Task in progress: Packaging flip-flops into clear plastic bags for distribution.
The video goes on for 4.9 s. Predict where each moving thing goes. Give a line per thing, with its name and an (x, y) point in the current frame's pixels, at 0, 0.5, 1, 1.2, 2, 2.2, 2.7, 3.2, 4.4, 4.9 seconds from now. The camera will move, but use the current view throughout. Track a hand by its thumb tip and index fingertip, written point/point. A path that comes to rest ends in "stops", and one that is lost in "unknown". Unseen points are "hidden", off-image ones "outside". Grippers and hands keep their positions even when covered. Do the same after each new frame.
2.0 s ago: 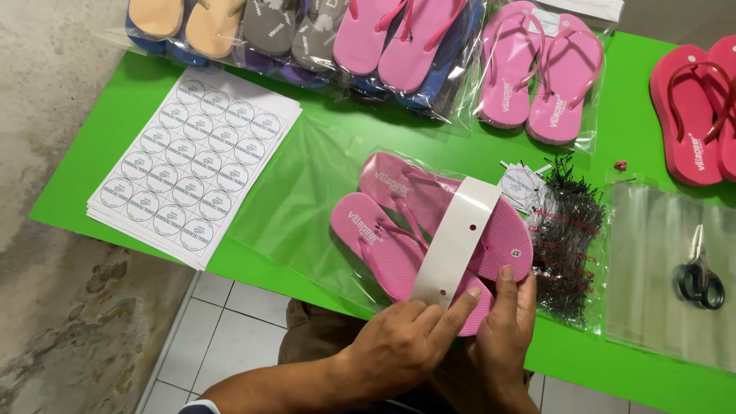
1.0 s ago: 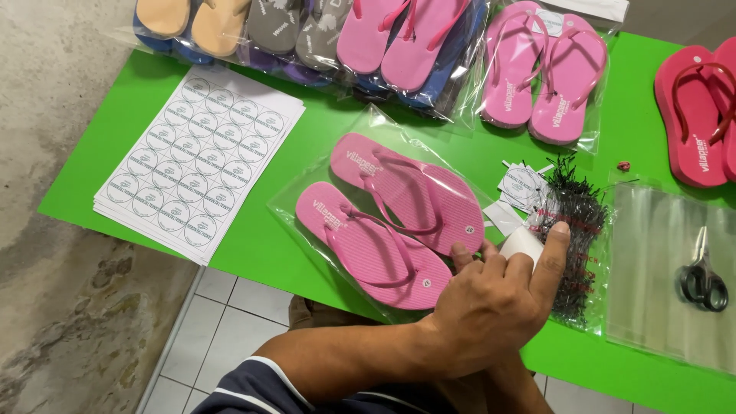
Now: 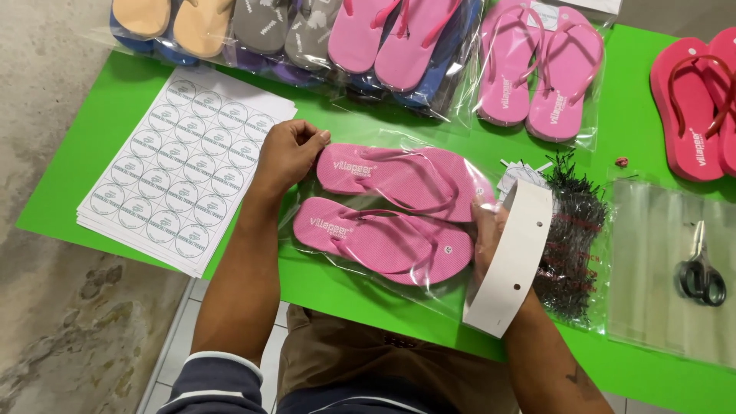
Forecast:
pair of pink flip-flops: (393, 213) (389, 218) (391, 213) (392, 211) (391, 207) (392, 207) (390, 210) (390, 208) (352, 202) (354, 198)
clear plastic bag with white header: (407, 220) (406, 221) (405, 217) (405, 215) (406, 214) (406, 214) (405, 216) (406, 215) (374, 207) (371, 207)
left hand: (327, 137)/(325, 145) (309, 138)/(303, 146) (283, 209)/(281, 192) (287, 207)/(281, 193) (318, 210)/(296, 188) (321, 212)/(301, 178) (286, 219)/(272, 185) (347, 236)/(318, 213) (489, 290)/(499, 257) (532, 295)/(519, 286)
right hand: (455, 193)/(452, 191) (445, 295)/(481, 203) (433, 293)/(453, 231) (434, 291)/(459, 234) (426, 286)/(450, 220) (428, 287)/(452, 219) (424, 291)/(449, 223) (451, 287)/(487, 202) (430, 258)/(436, 195) (572, 186)/(569, 171)

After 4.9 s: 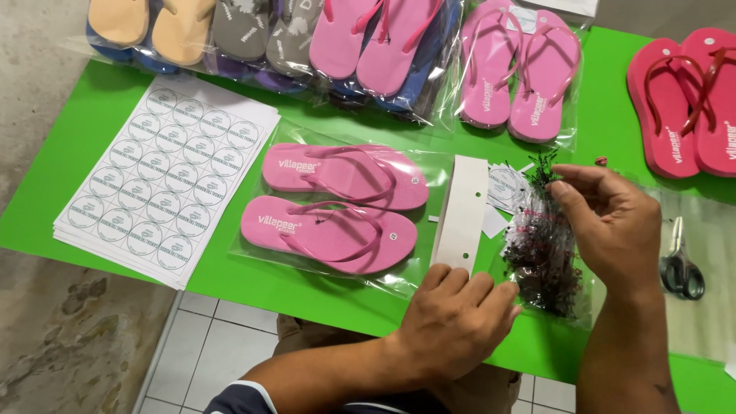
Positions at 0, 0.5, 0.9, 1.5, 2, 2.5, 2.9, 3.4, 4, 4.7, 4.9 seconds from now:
small paper logo label: (505, 186) (505, 186) (505, 186) (504, 185) (489, 190) (501, 188) (496, 199) (495, 207) (483, 224) (403, 216) (404, 216)
left hand: (519, 298)/(507, 289) (457, 150)/(451, 139) (453, 155)/(445, 142) (456, 159)/(449, 147) (477, 160)/(480, 188) (479, 198)/(477, 197) (484, 187)/(482, 188) (480, 208)/(474, 208) (409, 117)/(404, 101) (415, 127)/(409, 117) (416, 140)/(404, 128)
right hand: (556, 187)/(553, 173) (496, 195)/(515, 174) (486, 191)/(508, 167) (500, 181)/(512, 182) (537, 186)/(537, 183) (521, 212)/(554, 167) (505, 203)/(509, 207) (510, 200)/(511, 202) (479, 226)/(477, 235) (419, 195)/(421, 203) (426, 188)/(429, 185)

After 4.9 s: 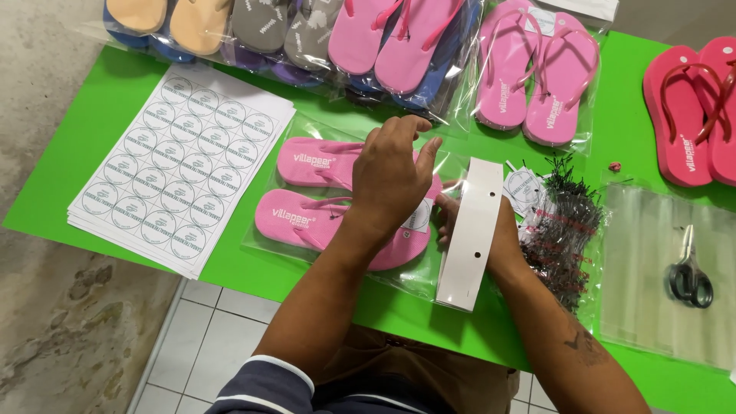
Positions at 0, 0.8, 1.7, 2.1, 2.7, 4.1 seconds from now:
pair of pink flip-flops: (348, 202) (348, 202) (348, 212) (331, 253) (337, 247) (407, 276)
clear plastic bag with white header: (370, 212) (369, 214) (368, 215) (354, 254) (360, 248) (409, 259)
small paper logo label: (417, 214) hidden (406, 206) (393, 242) (397, 236) (418, 209)
left hand: (437, 139)/(425, 127) (489, 217)/(481, 163) (416, 169)/(368, 145) (390, 173)/(341, 162) (430, 162)/(428, 165) (387, 153)/(386, 161)
right hand: (441, 187)/(443, 184) (510, 191)/(499, 195) (471, 199)/(481, 188) (479, 203)/(484, 223) (468, 208)/(474, 204) (483, 176)/(491, 184)

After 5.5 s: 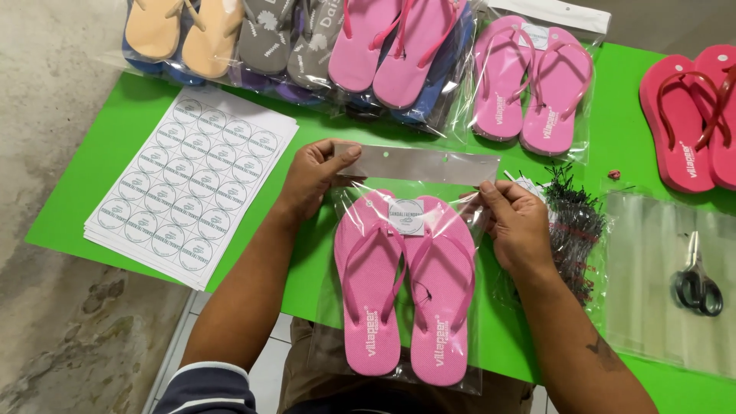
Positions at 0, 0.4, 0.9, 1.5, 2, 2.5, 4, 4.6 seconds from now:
pair of pink flip-flops: (406, 285) (402, 288) (403, 287) (403, 277) (406, 265) (412, 268) (422, 260) (419, 269)
clear plastic bag with white header: (406, 268) (404, 272) (400, 270) (400, 260) (402, 252) (409, 255) (408, 249) (403, 257)
small paper logo label: (406, 216) (400, 219) (399, 218) (391, 210) (387, 201) (393, 203) (391, 200) (390, 207)
left hand: (359, 149)/(359, 150) (422, 152)/(416, 110) (479, 166)/(463, 164) (467, 152)/(448, 148) (463, 132)/(446, 137) (468, 134)/(444, 136) (330, 162)/(338, 162) (302, 163)/(296, 153)
right hand: (487, 184)/(483, 190) (473, 186)/(468, 184) (471, 190)/(464, 194) (459, 198)/(455, 204) (539, 242)/(537, 247) (501, 337)/(500, 360) (357, 358)/(337, 369) (446, 360)/(420, 374)

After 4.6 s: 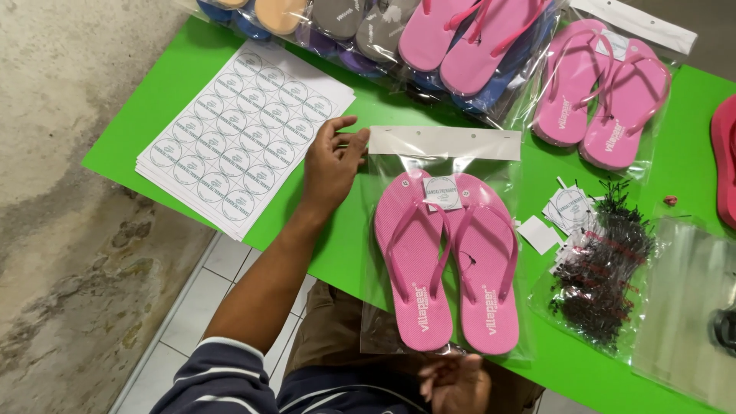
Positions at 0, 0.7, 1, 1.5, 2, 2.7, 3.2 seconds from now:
pair of pink flip-flops: (449, 261) (434, 255) (414, 268) (414, 269) (411, 273) (408, 277) (523, 183)
clear plastic bag with white header: (446, 244) (439, 243) (426, 256) (428, 257) (425, 261) (428, 269) (565, 172)
small paper logo label: (442, 192) (443, 191) (440, 202) (439, 205) (442, 211) (450, 213) (601, 103)
left hand: (365, 134)/(357, 124) (373, 330)/(371, 324) (377, 324)/(386, 329) (388, 321)/(395, 319) (402, 340)/(400, 325) (399, 339)/(394, 326) (511, 264)/(506, 262)
right hand: (463, 354)/(434, 363) (497, 348)/(488, 352) (459, 363)/(449, 377) (442, 365)/(435, 382) (434, 382)/(435, 405) outside/(713, 229) outside/(729, 237)

